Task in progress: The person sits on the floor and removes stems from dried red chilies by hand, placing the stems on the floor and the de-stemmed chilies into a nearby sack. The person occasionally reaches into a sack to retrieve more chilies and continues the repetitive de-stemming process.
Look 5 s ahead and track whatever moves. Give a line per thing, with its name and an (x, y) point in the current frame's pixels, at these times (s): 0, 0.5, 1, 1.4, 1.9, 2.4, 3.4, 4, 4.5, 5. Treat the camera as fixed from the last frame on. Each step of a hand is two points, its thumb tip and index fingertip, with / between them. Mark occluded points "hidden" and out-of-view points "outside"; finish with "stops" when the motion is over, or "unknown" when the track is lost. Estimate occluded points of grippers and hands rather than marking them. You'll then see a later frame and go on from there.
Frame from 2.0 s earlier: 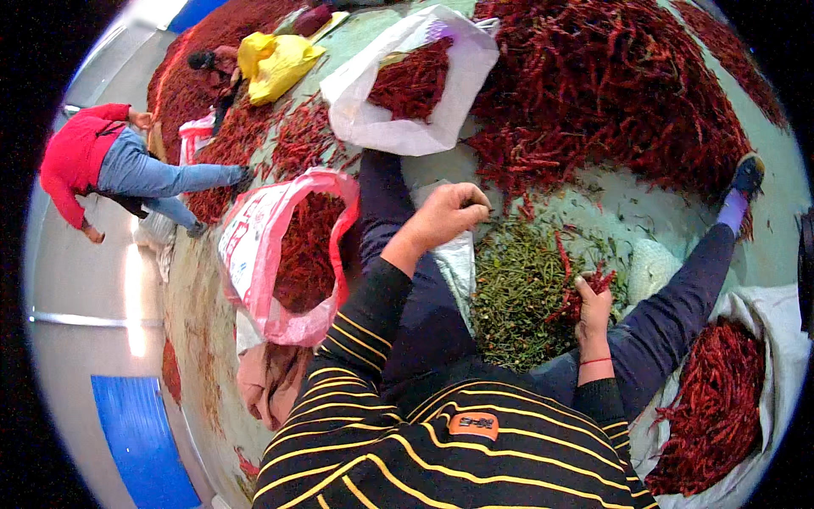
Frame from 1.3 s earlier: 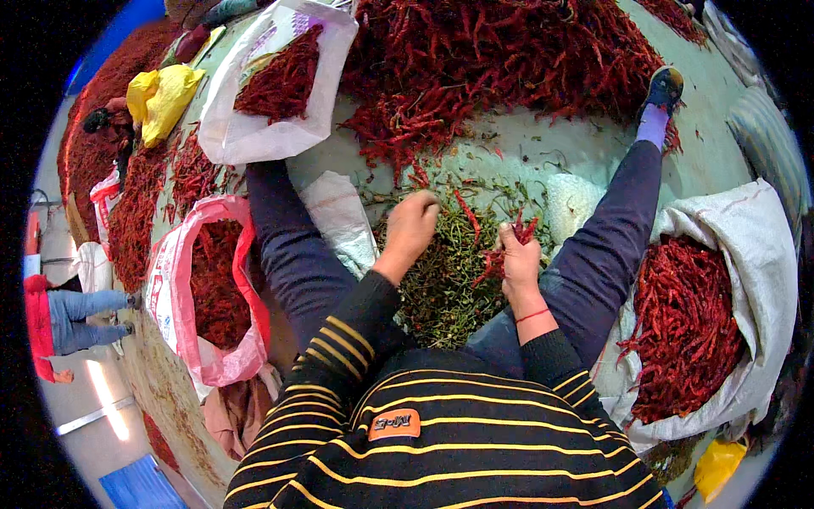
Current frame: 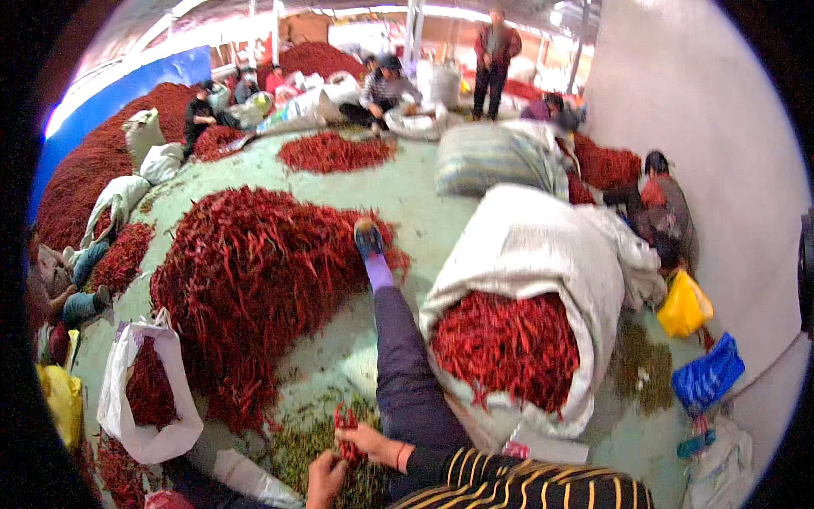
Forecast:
bunch of dried red chilies: (346, 433) (372, 413) (453, 377) (150, 373) hidden hidden hidden hidden hidden hidden
dried red chili: hidden hidden hidden hidden hidden hidden hidden (267, 416) (273, 417) (290, 466)
left hand: (345, 464)/(343, 462) (351, 473)/(353, 472) (352, 491)/(353, 490) (328, 481)/(328, 480) (290, 470)/(291, 468) (279, 466)/(285, 464) (272, 459)/(270, 453) (273, 458)/(276, 458) (272, 454)/(286, 452) (296, 455)/(300, 459)
right hand: (337, 434)/(337, 437) (362, 407)/(362, 405) (456, 344)/(449, 347) (162, 356)/(166, 339) (286, 420)/(293, 411) (286, 467)/(288, 462) (308, 437)/(302, 428) (319, 449)/(312, 431) (294, 426)/(301, 422) (294, 440)/(298, 442)

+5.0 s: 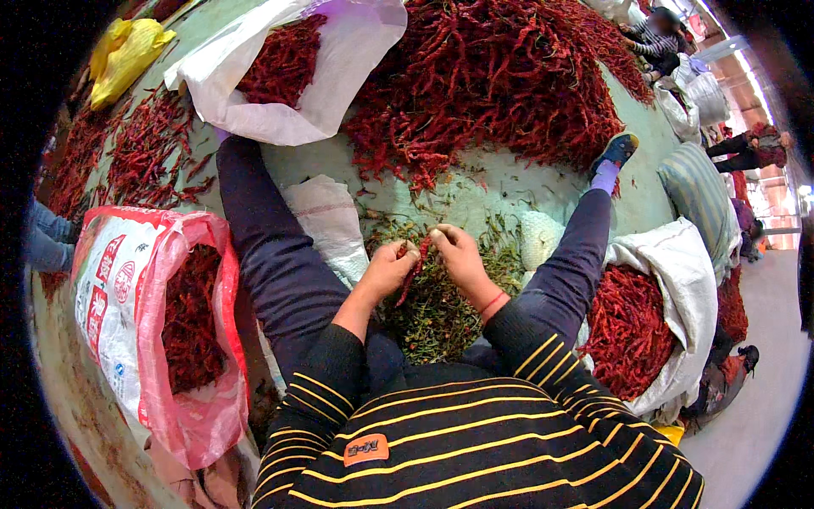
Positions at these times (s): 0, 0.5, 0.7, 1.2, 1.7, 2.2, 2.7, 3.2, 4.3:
dried red chili: (416, 265) (432, 263) (408, 238) (386, 239) (408, 244) (383, 256) hidden hidden hidden
dried red chili: hidden hidden hidden (427, 198) (436, 229) (446, 265) (458, 311) (460, 299) (467, 306)
left hand: (417, 252)/(416, 259) (421, 271)/(423, 260) (413, 248)/(412, 239) (407, 240)/(409, 247) (409, 254)/(406, 258) (393, 258)/(391, 261) (441, 315)/(443, 310) (440, 315)/(444, 313) (450, 337)/(451, 330)
right hand: (433, 237)/(430, 240) (461, 258)/(462, 268) (475, 237)/(472, 244) (436, 215)/(448, 222) (419, 271)/(420, 265) (416, 322)/(412, 311) (443, 315)/(424, 302) (451, 303)/(441, 297) (456, 313)/(455, 309)

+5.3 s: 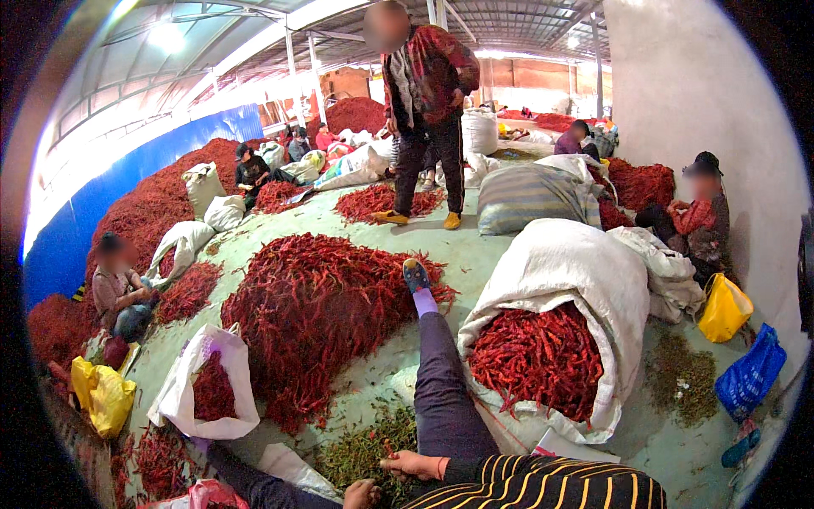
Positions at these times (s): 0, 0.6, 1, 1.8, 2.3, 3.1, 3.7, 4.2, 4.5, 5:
dried red chili: (392, 458) (396, 455) (396, 455) (313, 349) (357, 415) (361, 424) (368, 432) (382, 438) (371, 427) (285, 349)
left hand: (366, 483)/(371, 483) (371, 483)/(375, 483) (375, 482)/(379, 486) (381, 479)/(385, 482) (383, 478)/(387, 477) (383, 479)/(387, 479) (384, 478)/(388, 477) (386, 476)/(390, 476) (383, 478)/(388, 478) (381, 484)/(385, 486)
right hand: (378, 465)/(391, 471) (384, 459)/(388, 469) (386, 461)/(390, 470) (305, 360)/(296, 356) (356, 426)/(345, 425) (351, 434)/(359, 441) (361, 445)/(358, 443) (375, 454)/(373, 452) (363, 436)/(363, 435) (278, 350)/(274, 344)

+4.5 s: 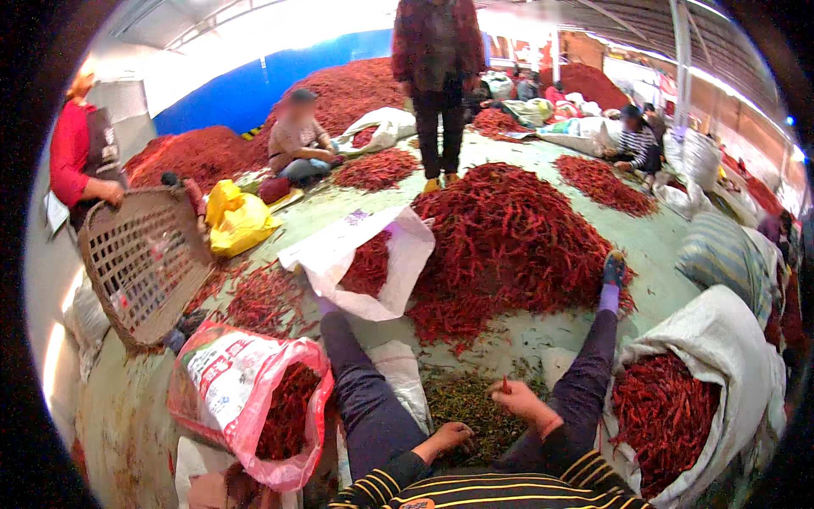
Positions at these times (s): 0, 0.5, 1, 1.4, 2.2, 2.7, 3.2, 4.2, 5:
dried red chili: (505, 386) (504, 276) (503, 415) (492, 415) (487, 418) (487, 425) (481, 429) (579, 251) (504, 403)
right hand: (493, 389)/(492, 388) (496, 272)/(496, 264) (491, 421)/(494, 422) (482, 423)/(483, 418) (481, 423)/(480, 420) (481, 430)/(481, 426) (480, 434)/(480, 430) (552, 240)/(554, 215) (503, 410)/(500, 401)

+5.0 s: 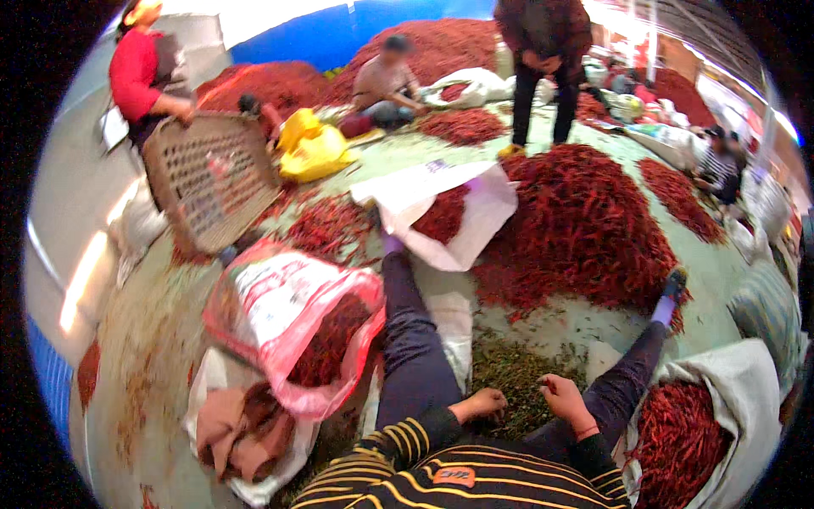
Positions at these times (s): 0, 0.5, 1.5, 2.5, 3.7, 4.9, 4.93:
dried red chili: (547, 383) (545, 390) (541, 401) (540, 403) (546, 368) (558, 360) (558, 362)
left hand: (508, 403)/(506, 406) (501, 404)/(500, 406) (506, 405)/(505, 406) (487, 382)/(470, 366) (503, 327)/(498, 318) (490, 345)/(493, 340) (493, 344)/(497, 337)
right hand: (545, 390)/(543, 380) (534, 402)/(536, 393) (536, 406)/(539, 398) (537, 406)/(538, 399) (535, 365)/(532, 364) (548, 356)/(545, 366) (552, 355)/(549, 362)

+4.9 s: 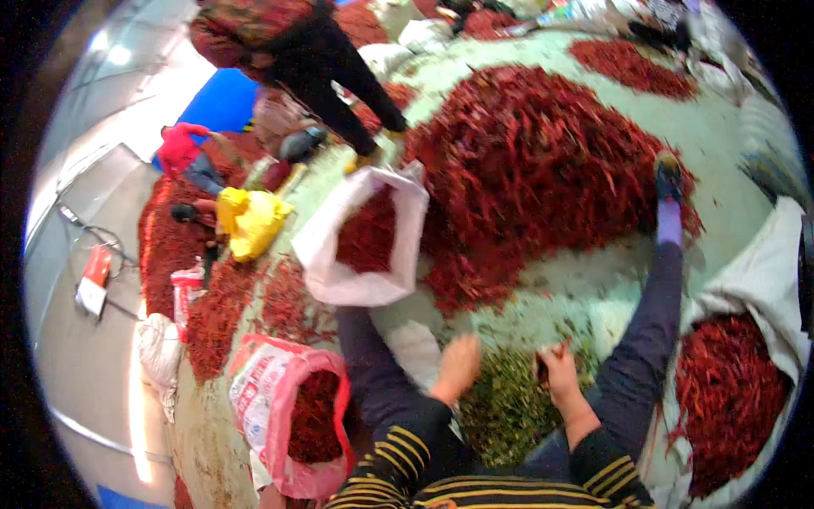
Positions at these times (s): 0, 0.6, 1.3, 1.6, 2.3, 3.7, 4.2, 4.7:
dried red chili: (551, 359) (559, 357) (563, 353) (561, 356) (556, 355) (556, 347) (532, 360) (570, 349)
dried red chili: hidden hidden hidden hidden (536, 327) (537, 360) (528, 356) (550, 351)
left hand: (475, 354)/(477, 345) (490, 338)/(489, 330) (524, 343)/(526, 332) (530, 312)/(531, 306) (510, 345)/(513, 345) (527, 366)/(520, 365) (527, 348)/(520, 347) (529, 321)/(528, 329)
right hand: (541, 353)/(540, 362) (541, 354)/(546, 357) (549, 347)/(547, 351) (547, 349)/(547, 355) (557, 339)/(551, 343) (545, 344)/(545, 350) (533, 365)/(537, 362) (557, 342)/(560, 349)

